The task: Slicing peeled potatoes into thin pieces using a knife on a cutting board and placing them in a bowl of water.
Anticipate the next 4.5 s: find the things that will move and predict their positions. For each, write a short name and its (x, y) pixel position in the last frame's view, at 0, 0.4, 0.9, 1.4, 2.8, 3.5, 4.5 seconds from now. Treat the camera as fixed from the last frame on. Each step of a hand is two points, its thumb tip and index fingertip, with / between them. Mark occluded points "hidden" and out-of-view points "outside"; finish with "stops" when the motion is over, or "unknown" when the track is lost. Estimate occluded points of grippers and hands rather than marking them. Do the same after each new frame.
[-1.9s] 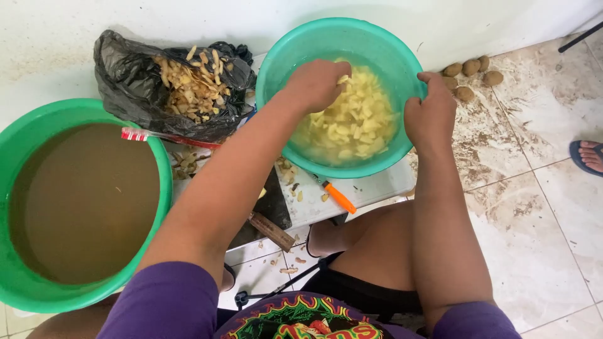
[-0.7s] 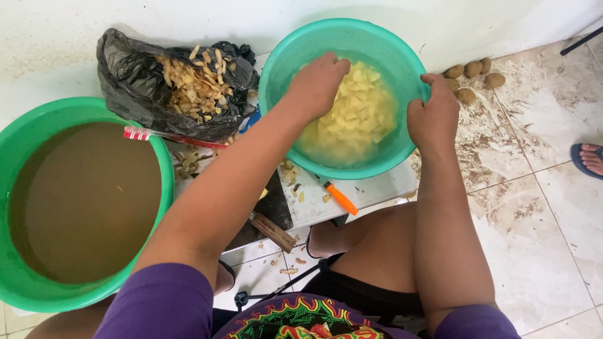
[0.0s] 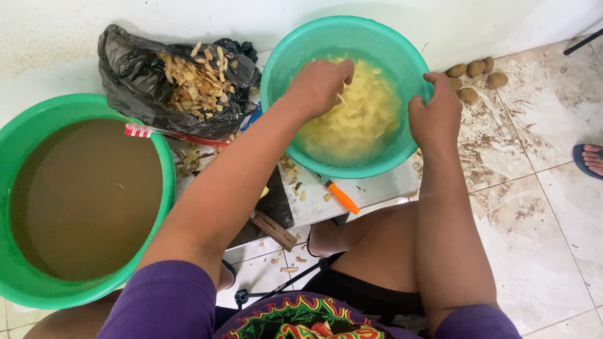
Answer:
kitchen knife with wooden handle: (258, 218) (258, 218) (258, 218) (258, 218) (247, 205) (242, 214) (238, 220)
peeled potato piece: hidden hidden hidden (237, 192) (214, 205) (220, 200) (222, 198)
left hand: (335, 97)/(342, 83) (322, 90)/(337, 90) (323, 84)/(314, 65) (234, 167)/(231, 156) (222, 211)/(220, 211) (221, 203)/(220, 199) (224, 200)/(220, 195)
right hand: (421, 102)/(428, 77) (419, 101)/(427, 77) (418, 98)/(429, 78) (351, 131)/(350, 108) (270, 237)/(266, 208) (263, 244)/(261, 215) (257, 252)/(255, 226)

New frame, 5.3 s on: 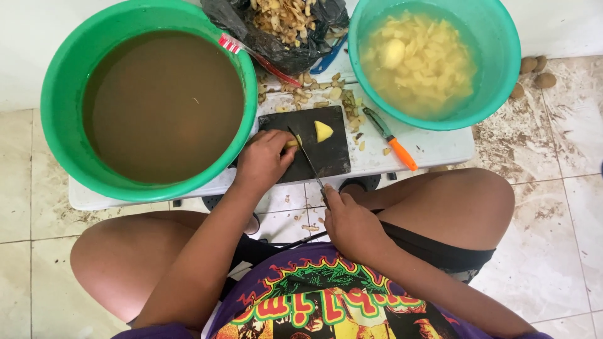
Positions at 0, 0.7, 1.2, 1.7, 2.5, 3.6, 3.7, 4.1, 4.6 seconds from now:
kitchen knife with wooden handle: (316, 175) (325, 175) (319, 176) (317, 181) (324, 180) (320, 184) (323, 185) (320, 182) (316, 184)
right hand: (330, 211)/(329, 188) (340, 211)/(340, 186) (336, 212)/(336, 188) (333, 216)/(330, 193) (344, 220)/(342, 194) (341, 222)/(339, 199) (350, 227)/(347, 206) (342, 222)/(339, 197) (333, 221)/(331, 196)

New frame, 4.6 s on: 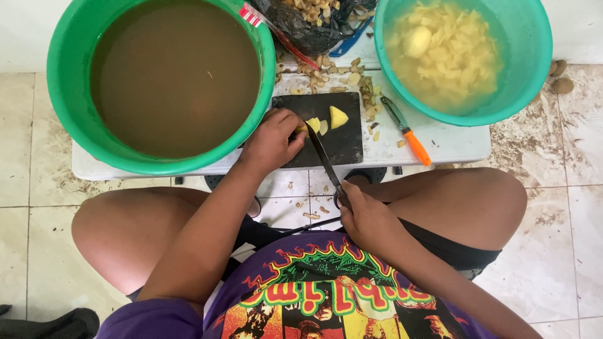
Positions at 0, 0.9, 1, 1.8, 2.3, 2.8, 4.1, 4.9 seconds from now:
right hand: (344, 209)/(344, 184) (364, 217)/(364, 195) (361, 216)/(361, 191) (351, 211)/(350, 184) (341, 206)/(341, 183) (349, 211)/(348, 189) (340, 203)/(340, 183) (345, 205)/(342, 181)

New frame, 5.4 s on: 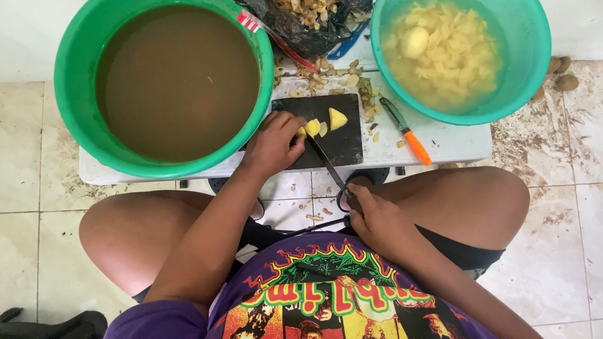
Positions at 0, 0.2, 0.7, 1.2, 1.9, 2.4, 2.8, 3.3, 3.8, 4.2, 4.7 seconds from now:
left hand: (300, 137)/(302, 125) (300, 138)/(301, 124) (304, 149)/(304, 126) (303, 148)/(303, 122) (296, 136)/(294, 130) stops
right hand: (353, 213)/(353, 190) (346, 204)/(345, 182) (345, 202)/(343, 179) (347, 205)/(346, 179) (350, 206)/(347, 182) (348, 206)/(345, 184) (345, 205)/(343, 185) (358, 213)/(355, 192) (353, 209)/(351, 186) stops

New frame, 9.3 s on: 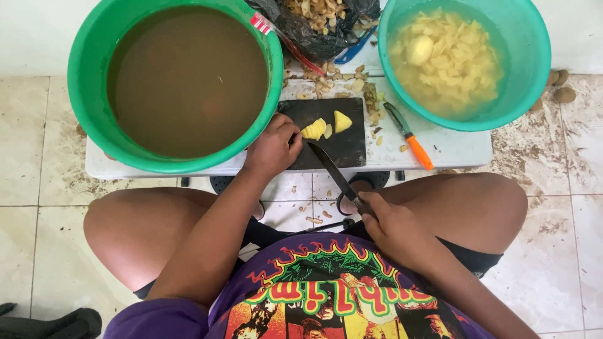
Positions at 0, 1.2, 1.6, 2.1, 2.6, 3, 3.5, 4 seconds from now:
kitchen knife with wooden handle: (341, 182) (355, 164) (356, 163) (355, 164) (357, 165) (358, 164) (367, 159) (434, 130)
peeled potato piece: (314, 130) (316, 136) (316, 136) (315, 136) (318, 138) (319, 137) (329, 125) (408, 67)
left hand: (297, 134)/(296, 132) (298, 135)/(301, 127) (309, 145)/(304, 137) (306, 145)/(304, 135) (307, 145)/(307, 134) (306, 149)/(305, 131) (347, 222)/(343, 222) (326, 241)/(323, 240)
right hand: (367, 215)/(362, 196) (383, 176)/(368, 165) (383, 177)/(365, 166) (382, 178)/(364, 166) (384, 178)/(366, 168) (389, 178)/(370, 168) (399, 175)/(377, 165) (467, 163)/(449, 142)

